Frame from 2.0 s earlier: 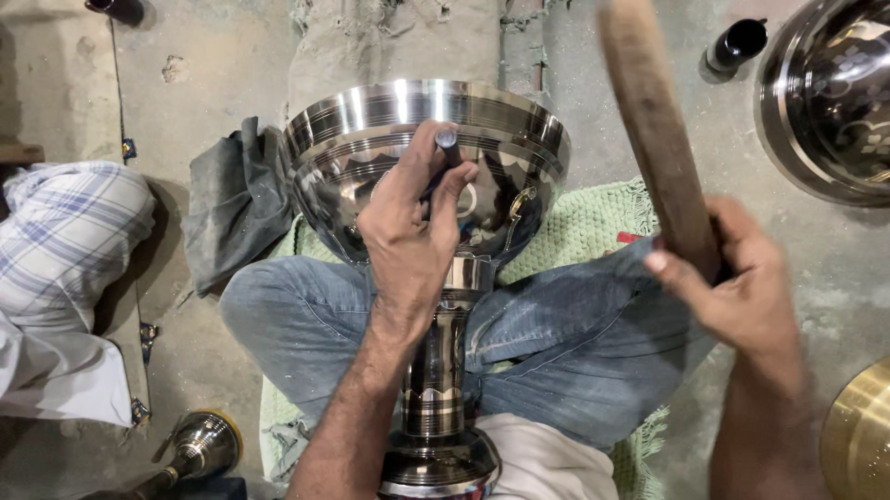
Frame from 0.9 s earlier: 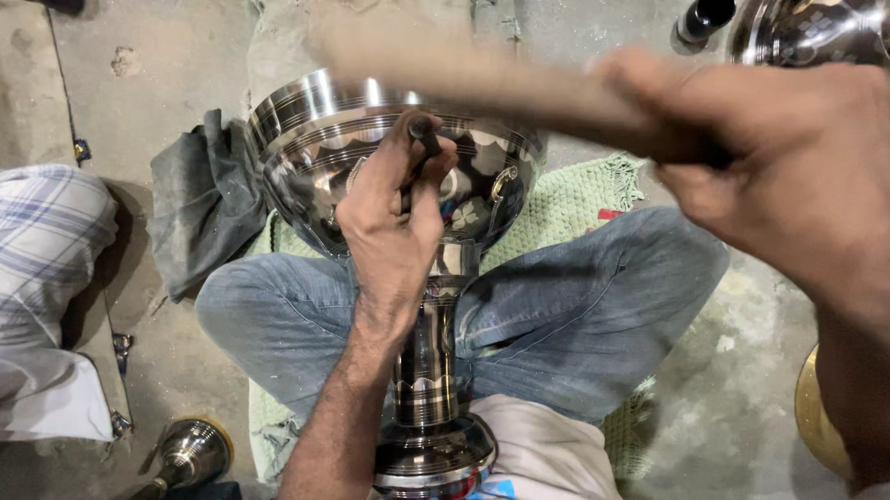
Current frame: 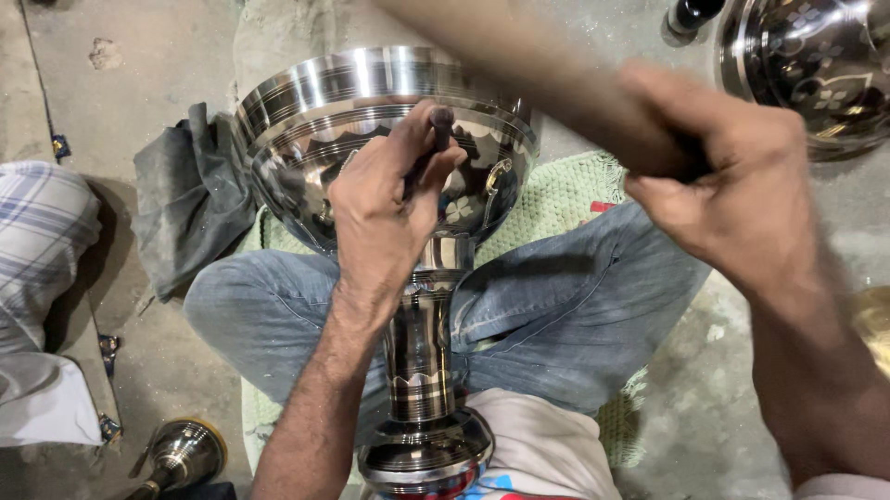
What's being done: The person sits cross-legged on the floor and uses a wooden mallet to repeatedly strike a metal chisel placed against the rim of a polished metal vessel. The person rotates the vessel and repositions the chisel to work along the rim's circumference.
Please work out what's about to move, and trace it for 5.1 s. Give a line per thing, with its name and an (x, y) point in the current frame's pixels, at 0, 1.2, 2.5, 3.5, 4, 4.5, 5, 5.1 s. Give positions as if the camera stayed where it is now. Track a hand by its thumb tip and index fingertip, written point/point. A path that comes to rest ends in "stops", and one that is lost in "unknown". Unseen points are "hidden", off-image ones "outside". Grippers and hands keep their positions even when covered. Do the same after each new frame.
wooden stick mallet: (549, 76) (560, 149) (572, 212) (581, 256) (567, 269) (613, 272) (667, 249) (631, 210)
metal chisel: (430, 150) (456, 160) (504, 182) (503, 207) (501, 214) (494, 215) (440, 96) (439, 105)
left hand: (451, 150)/(437, 135) (461, 168)/(477, 132) (470, 184)/(516, 164) (480, 211)/(519, 192) (473, 215)/(494, 203) (466, 218)/(503, 203) (448, 112)/(442, 44) (448, 120)/(431, 58)
right hand: (635, 159)/(611, 85) (608, 238)/(619, 201) (554, 286)/(573, 273) (515, 293)/(537, 295) (501, 290)/(523, 293) (512, 289)/(539, 292) (596, 276)/(614, 268) (589, 285)/(604, 273)

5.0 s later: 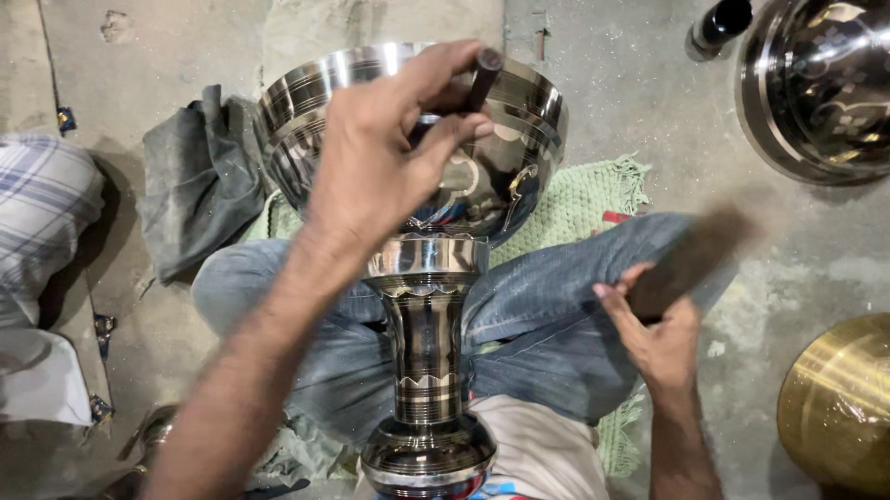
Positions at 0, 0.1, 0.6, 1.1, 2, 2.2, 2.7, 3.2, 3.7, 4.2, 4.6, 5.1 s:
wooden stick mallet: (684, 264) (649, 222) (668, 87) (486, 92) (462, 105) (456, 91) (535, 119) (572, 87) (730, 94) (568, 111) (718, 101) (696, 107)
metal chisel: (474, 94) (472, 103) (441, 127) (419, 166) (422, 172) (424, 170) (435, 171) (449, 145) (460, 150) stops
left hand: (480, 111)/(483, 41) (479, 119)/(469, 54) (453, 137)/(430, 86) (448, 142)/(439, 138) (450, 154)/(439, 140) (450, 147)/(435, 128) (455, 148)/(444, 117) (463, 146)/(456, 138) (471, 150)/(463, 105) (481, 146)/(474, 103) (462, 157)/(473, 106) (468, 155)/(469, 114)
right hand: (609, 287)/(628, 280) (601, 294)/(616, 284) (703, 197)/(747, 103) (676, 136)/(615, 62) (670, 147)/(595, 65) (652, 137)/(601, 73) (665, 137)/(602, 69) (687, 154)/(650, 89) (670, 173)/(723, 78) (681, 182)/(698, 147) (681, 150)/(710, 92) (677, 180)/(702, 135)

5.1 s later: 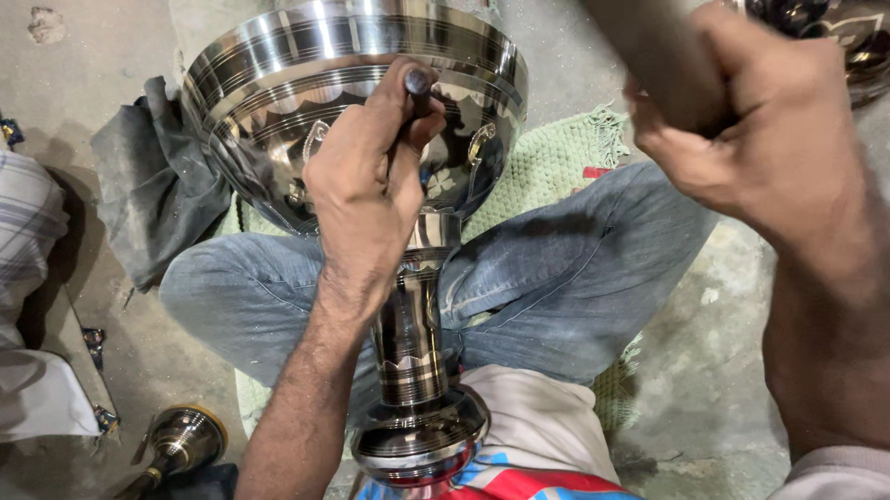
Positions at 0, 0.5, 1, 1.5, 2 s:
wooden stick mallet: (651, 35) (558, 52) (532, 84) (719, 103) (568, 104)
metal chisel: (410, 114) (421, 110) (430, 124) (437, 108) (447, 111)
left hand: (416, 118)/(407, 71) (435, 118)/(418, 81) (446, 126)/(440, 70) (443, 128)/(437, 64) (449, 128)/(453, 66)
right hand: (638, 120)/(659, 65) (653, 119)/(660, 87) (633, 150)/(641, 117) (646, 165)/(672, 109) (616, 196)/(631, 173)

